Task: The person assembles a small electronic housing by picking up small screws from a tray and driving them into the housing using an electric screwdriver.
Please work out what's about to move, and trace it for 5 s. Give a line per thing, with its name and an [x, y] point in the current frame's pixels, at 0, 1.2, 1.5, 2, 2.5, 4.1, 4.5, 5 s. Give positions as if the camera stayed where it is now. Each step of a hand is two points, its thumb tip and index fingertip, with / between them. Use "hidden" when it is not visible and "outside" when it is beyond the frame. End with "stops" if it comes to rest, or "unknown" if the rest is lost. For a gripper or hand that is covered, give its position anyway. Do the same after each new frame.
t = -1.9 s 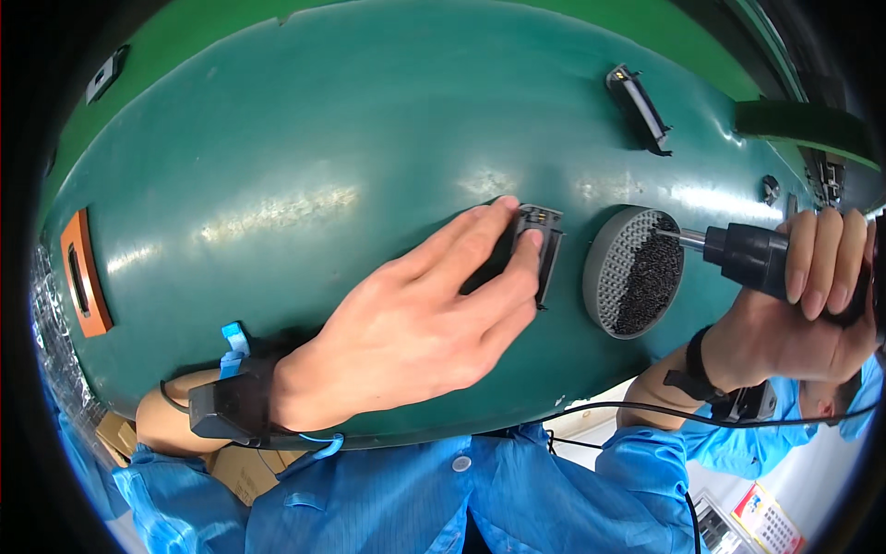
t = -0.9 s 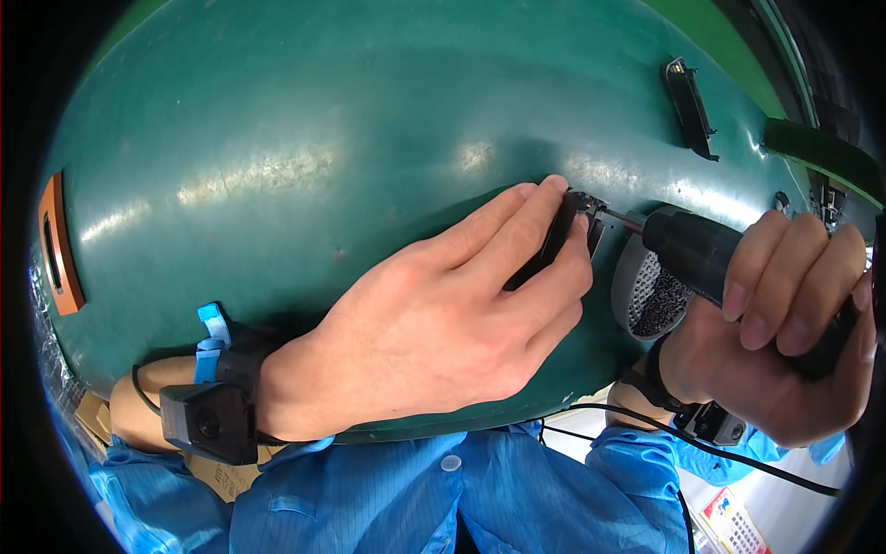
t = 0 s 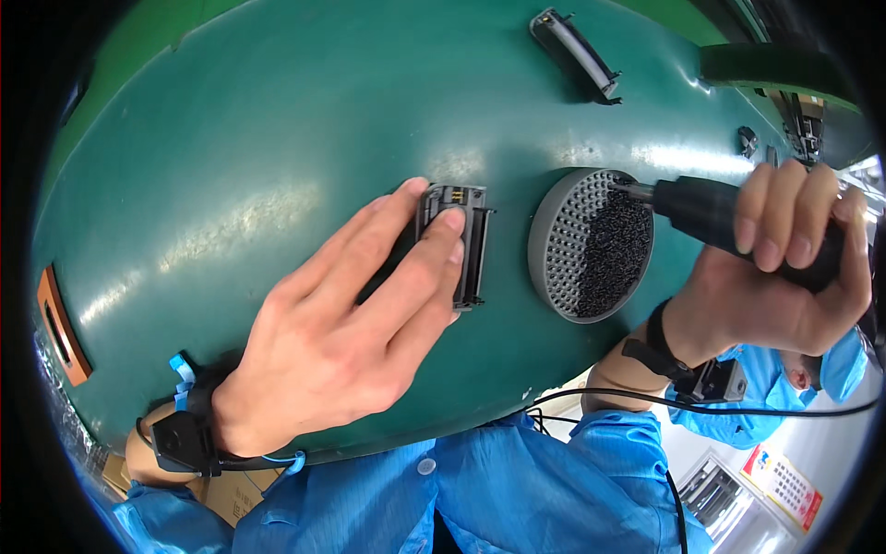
black electric screwdriver: [727, 219] [751, 224] [639, 205] [606, 192] [588, 192] [704, 207] [628, 284] [599, 291]
dark gray plastic housing: [454, 247] [468, 236] [476, 227] [477, 221] [473, 218] [442, 194] [461, 177] [466, 176]
left hand: [407, 319]/[434, 254] [419, 305]/[437, 252] [435, 297]/[445, 259] [437, 291]/[446, 255] [436, 286]/[444, 253] [404, 278]/[424, 217] [413, 272]/[439, 212] [414, 274]/[440, 221]

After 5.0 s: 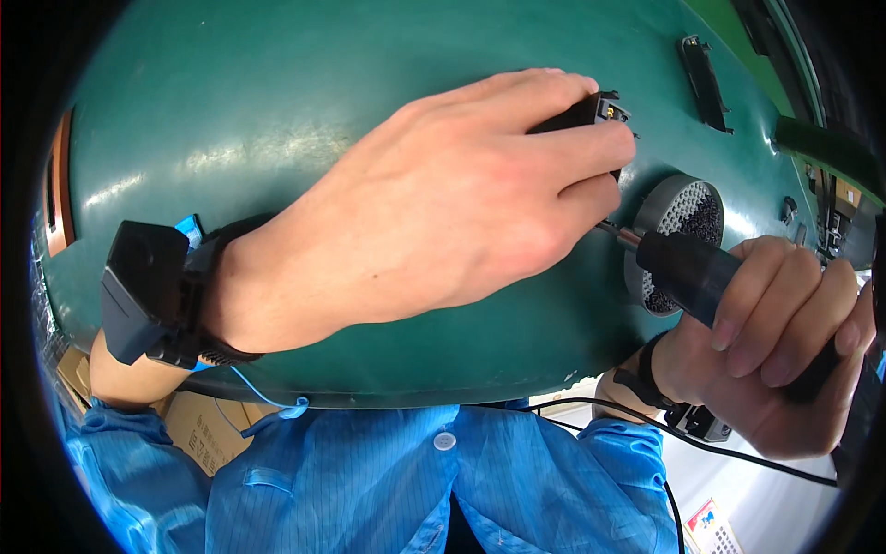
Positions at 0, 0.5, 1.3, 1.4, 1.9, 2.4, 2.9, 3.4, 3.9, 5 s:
black electric screwdriver: [717, 288] [714, 274] [774, 251] [771, 250] [767, 245] [784, 274] [728, 259] [720, 244] [724, 242] [687, 231]
dark gray plastic housing: [605, 155] [610, 153] [586, 163] [587, 166] [587, 165] [598, 160] [613, 157] [613, 158] [616, 156] [604, 149]
left hand: [512, 231]/[570, 185] [519, 230]/[572, 178] [495, 229]/[553, 173] [498, 230]/[556, 174] [505, 231]/[561, 176] [515, 222]/[571, 179] [530, 221]/[584, 176] [569, 213]/[577, 193] [565, 200]/[576, 176] [522, 209]/[578, 163]
right hand: [850, 378]/[844, 323] [861, 368]/[856, 317] [869, 306]/[859, 280] [867, 303]/[857, 280] [865, 304]/[869, 266] [874, 329]/[869, 318] [843, 322]/[825, 305] [839, 309]/[820, 287] [841, 298]/[820, 271] [837, 299]/[815, 266]

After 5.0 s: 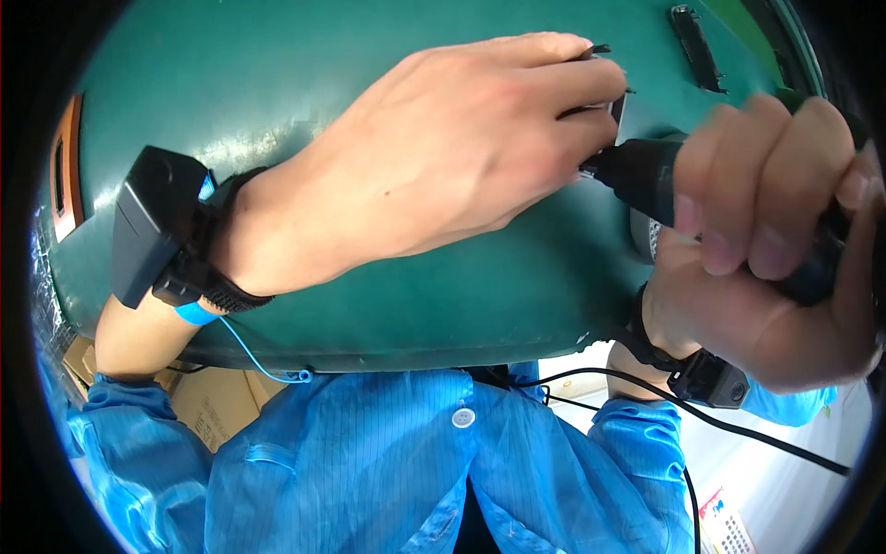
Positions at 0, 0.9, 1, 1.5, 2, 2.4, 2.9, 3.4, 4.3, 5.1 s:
black electric screwdriver: [692, 191] [835, 267] [844, 274] [830, 282] [837, 280] hidden [816, 218] [777, 191] [783, 192] [754, 169]
dark gray plastic housing: hidden hidden hidden hidden hidden outside [460, 161] [476, 161] [493, 164] [550, 146]
right hand: [851, 266]/[827, 227] [872, 276]/[858, 267] [868, 257]/[852, 254] [840, 214]/[832, 223] [840, 214]/[827, 215] unknown

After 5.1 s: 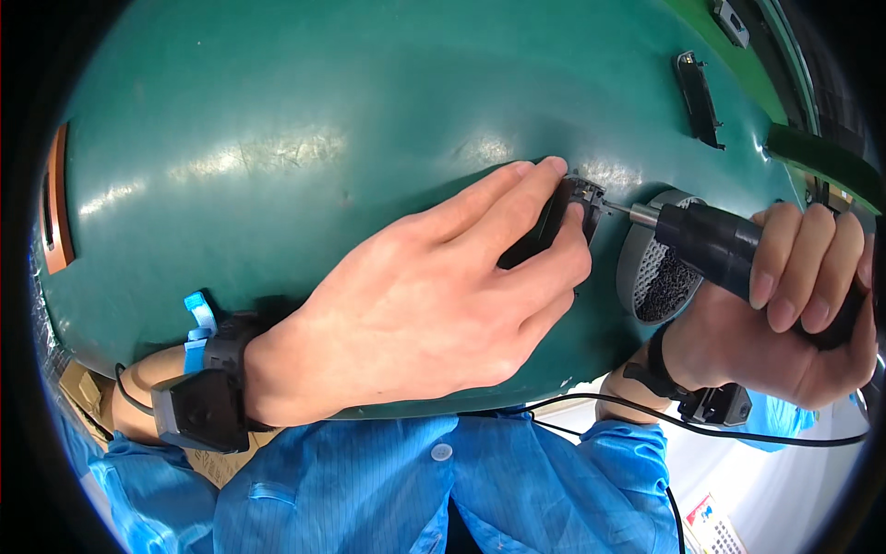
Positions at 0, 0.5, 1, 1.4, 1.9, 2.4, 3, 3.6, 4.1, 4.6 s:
black electric screwdriver: [737, 253] [728, 249] [710, 242] [780, 320] [729, 378] [734, 378] [759, 242] [751, 246] [754, 243] hidden
dark gray plastic housing: [576, 222] [579, 222] [578, 220] [583, 222] [583, 222] [583, 222] [585, 216] [591, 217] [593, 218] [583, 201]
left hand: [520, 285]/[533, 254] [527, 284]/[538, 256] [519, 282]/[533, 255] [568, 352]/[623, 273] [618, 354]/[662, 345] [602, 354]/[654, 334] [519, 273]/[543, 238] [530, 277]/[550, 235] [525, 281]/[558, 235] [520, 277]/[543, 239]
right hand: [872, 322]/[867, 277] [860, 312]/[850, 261] [855, 311]/[846, 247] [867, 360]/[861, 337] [795, 396]/[795, 376] [806, 405]/[801, 387] [851, 288]/[843, 263] [840, 294]/[834, 270] [846, 293]/[842, 262] unknown

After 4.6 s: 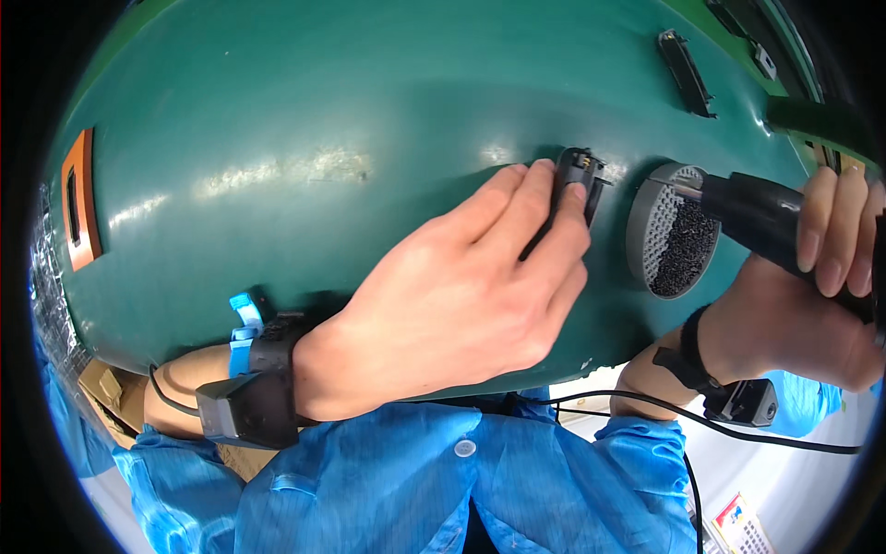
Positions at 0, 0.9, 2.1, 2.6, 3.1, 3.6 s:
dark gray plastic housing: [576, 194] [597, 194] [593, 211] [588, 201] [579, 190] [583, 170]
left hand: [521, 271]/[541, 233] [539, 282]/[551, 243] [521, 268]/[568, 225] [517, 263]/[569, 213] [515, 253]/[558, 204] [510, 248]/[557, 200]

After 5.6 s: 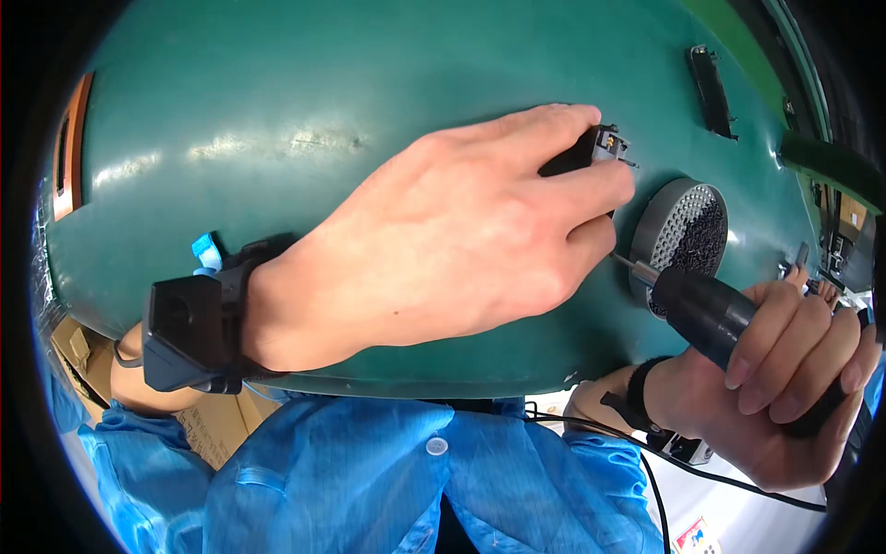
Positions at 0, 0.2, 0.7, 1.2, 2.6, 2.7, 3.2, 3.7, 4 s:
black electric screwdriver: [727, 325] [712, 317] [701, 317] [695, 316] [743, 317] [744, 318] [741, 296] [711, 271] [690, 283]
dark gray plastic housing: [604, 177] [607, 172] [609, 169] [607, 169] [585, 186] [590, 186] [607, 174] [619, 179] [609, 189]
left hand: [532, 257]/[553, 224] [529, 255]/[557, 224] [531, 253]/[552, 222] [531, 254]/[552, 226] [508, 244]/[570, 198] [505, 243]/[570, 198] [523, 225]/[581, 194] [574, 228]/[575, 202] [564, 229]/[573, 204]
right hand: [837, 407]/[852, 369] [843, 381]/[856, 334] [844, 395]/[856, 352] [844, 396]/[853, 355] [839, 374]/[832, 350] [839, 374]/[830, 350] [858, 367]/[848, 336] [845, 330]/[827, 298] [840, 335]/[821, 300]

